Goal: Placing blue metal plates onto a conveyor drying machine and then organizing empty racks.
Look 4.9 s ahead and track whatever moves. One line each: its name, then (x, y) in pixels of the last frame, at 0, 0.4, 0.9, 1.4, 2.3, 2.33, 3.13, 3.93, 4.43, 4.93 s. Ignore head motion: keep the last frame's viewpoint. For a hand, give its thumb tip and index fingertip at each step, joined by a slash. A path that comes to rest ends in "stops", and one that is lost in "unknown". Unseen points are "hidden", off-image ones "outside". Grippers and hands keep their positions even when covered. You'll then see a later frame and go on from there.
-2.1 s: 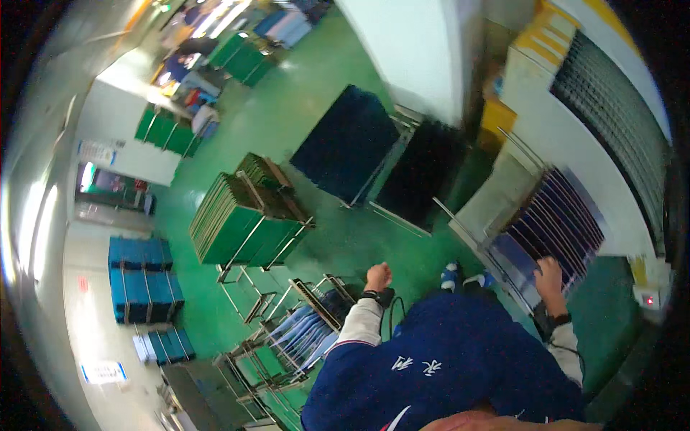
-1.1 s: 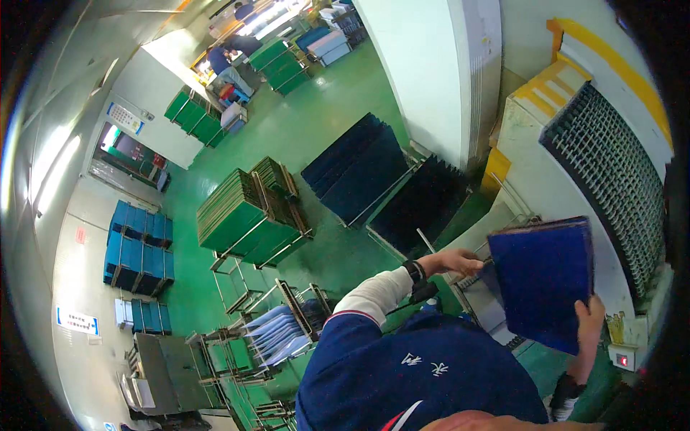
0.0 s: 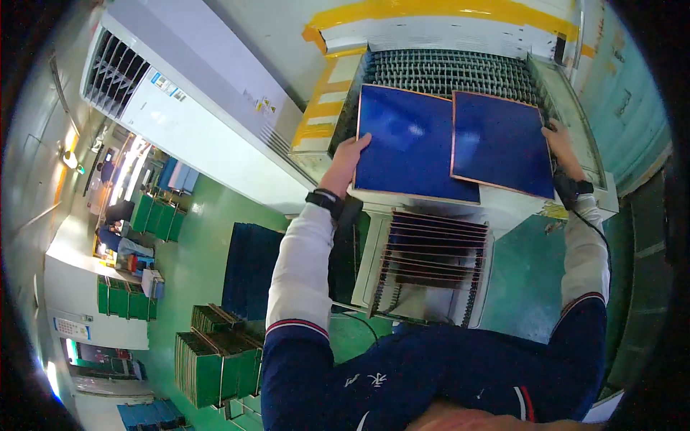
blue copper-edged plate: (408, 143) (423, 139) (417, 123) (414, 109) (395, 101) (397, 101) (400, 86) (404, 67) stops
blue copper-edged plate: (500, 143) (506, 130) (495, 120) (488, 104) (491, 94) (490, 93) (484, 84) (483, 64) stops
left hand: (369, 136)/(374, 141) (426, 184)/(412, 156) (423, 158)/(407, 134) (424, 136)/(405, 115) (411, 118)/(393, 100) (412, 118)/(394, 100) (420, 121)/(409, 105) (371, 287)/(363, 283) (385, 309)/(376, 303) (385, 312)/(374, 308)
right hand: (544, 125)/(549, 120) (516, 162)/(518, 147) (517, 153)/(519, 137) (513, 131)/(514, 117) (503, 125)/(506, 110) (502, 124)/(506, 109) (497, 111)/(499, 97) (447, 206)/(438, 198) (433, 218)/(431, 208) (438, 216)/(443, 212)

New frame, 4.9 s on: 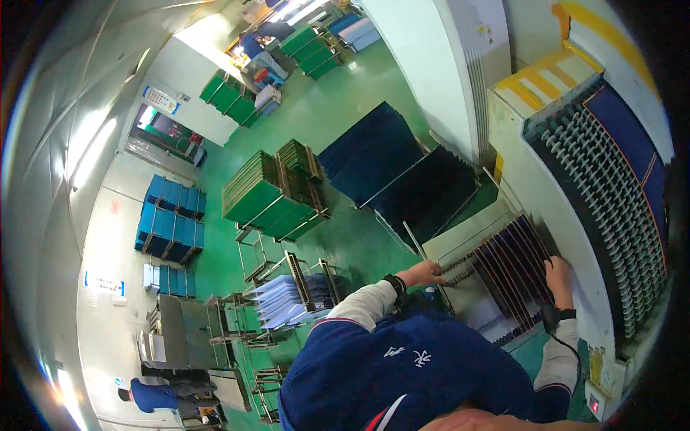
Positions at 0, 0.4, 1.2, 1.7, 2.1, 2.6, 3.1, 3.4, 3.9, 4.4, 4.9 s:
blue copper-edged plate: hidden hidden (610, 212) (595, 232) (601, 188) (606, 177) (605, 164) (609, 162) (611, 160) (609, 150) (609, 150)
blue copper-edged plate: hidden hidden (625, 208) (613, 237) (640, 267) (650, 262) (657, 257) (658, 250) (659, 247) (657, 248) (653, 244)
left hand: (443, 282)/(438, 270) (445, 278)/(441, 268) (510, 227)/(514, 222) (540, 216)/(540, 218) (545, 166)/(545, 168) (565, 188)/(570, 162) (570, 183)/(574, 154) (577, 179)/(580, 151) (579, 176)/(582, 148) (544, 197)/(552, 178) (461, 246)/(461, 232)
right hand: (548, 262)/(553, 263) (552, 265)/(555, 268) (648, 258)/(650, 261) (630, 273)/(623, 271) (649, 287)/(646, 286) (615, 275)/(632, 265) (626, 275)/(641, 272) (627, 265)/(641, 263) (630, 262)/(644, 258) (631, 257)/(645, 255) (629, 246)/(637, 242)

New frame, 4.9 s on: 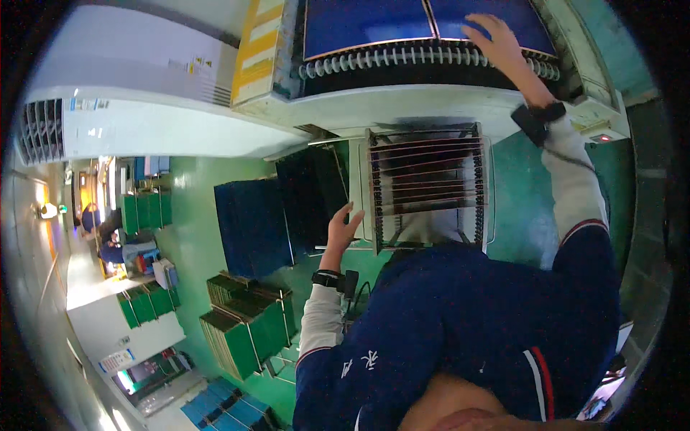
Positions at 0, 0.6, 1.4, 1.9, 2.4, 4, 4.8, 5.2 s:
blue copper-edged plate: hidden hidden hidden (408, 152) (421, 72) (387, 84) (380, 46) (382, 41)
blue copper-edged plate: hidden hidden hidden (387, 172) (393, 81) (522, 76) (524, 47) (521, 41)
left hand: (362, 213)/(352, 203) (395, 219)/(383, 212) (399, 218)/(381, 210) (391, 212)/(376, 202) (367, 178)/(373, 167) (309, 158)/(312, 157) (310, 122)/(311, 122) (310, 117)/(311, 117)
right hand: (468, 35)/(471, 22) (434, 144)/(435, 132) (439, 139)/(442, 134) (446, 117)/(452, 108) (489, 54)/(482, 49) (560, 123)/(550, 119) (553, 118)/(547, 119) (552, 111)/(544, 114)

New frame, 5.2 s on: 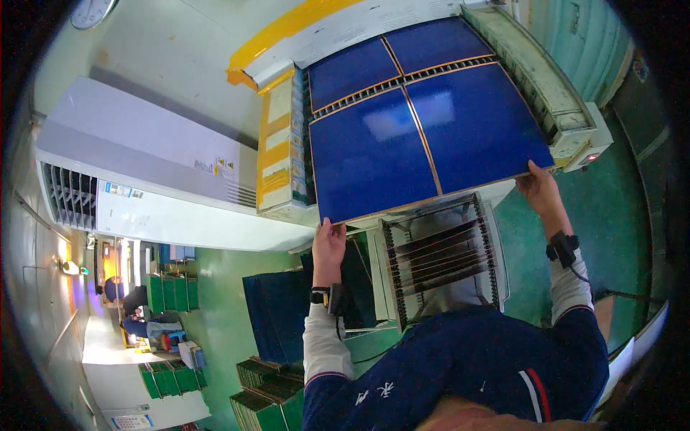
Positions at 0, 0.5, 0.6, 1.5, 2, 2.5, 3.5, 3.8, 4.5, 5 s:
blue copper-edged plate: (371, 156) (369, 150) (368, 151) (322, 184) stops
blue copper-edged plate: (477, 127) (473, 122) (472, 124) (427, 163) stops
left hand: (325, 220)/(327, 219) (323, 215)/(328, 214) (324, 218)/(330, 216) (397, 307)/(396, 306) (402, 300)/(399, 301) stops
right hand: (532, 159)/(526, 165) (529, 154)/(523, 163) (527, 153)/(521, 162) (443, 243)/(437, 236) (451, 233)/(446, 229) (451, 225)/(451, 222) (451, 225)/(454, 220) (454, 223)/(454, 220) (450, 227)/(453, 222) (448, 228)/(450, 224)

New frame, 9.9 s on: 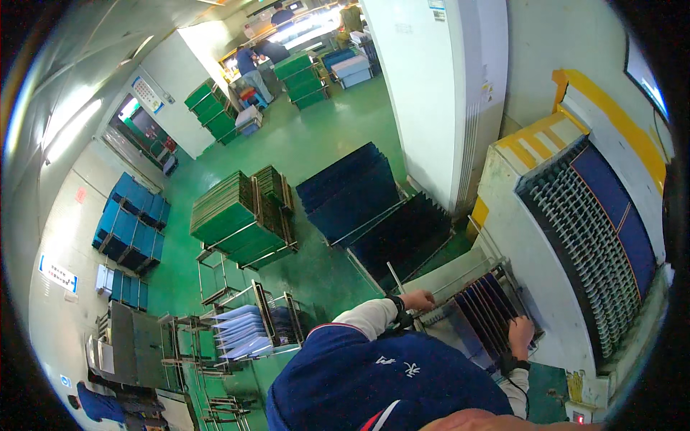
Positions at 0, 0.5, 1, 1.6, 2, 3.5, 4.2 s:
blue copper-edged plate: hidden (510, 298) (552, 280) (576, 247) (577, 230) (597, 217) (592, 205)
blue copper-edged plate: hidden (506, 301) (555, 285) (595, 245) (597, 247) (631, 289) (629, 280)
left hand: (434, 308)/(434, 304) (434, 303)/(432, 303) (457, 275)/(456, 276) (515, 258)/(518, 265) (518, 221)/(521, 223) (556, 234)/(563, 211) (543, 255)/(551, 237)
right hand: (513, 322)/(517, 324) (523, 314)/(529, 319) (568, 311)/(571, 313) (608, 287)/(602, 286) (612, 276)/(606, 275) (598, 312)/(612, 308) (609, 308)/(620, 302)

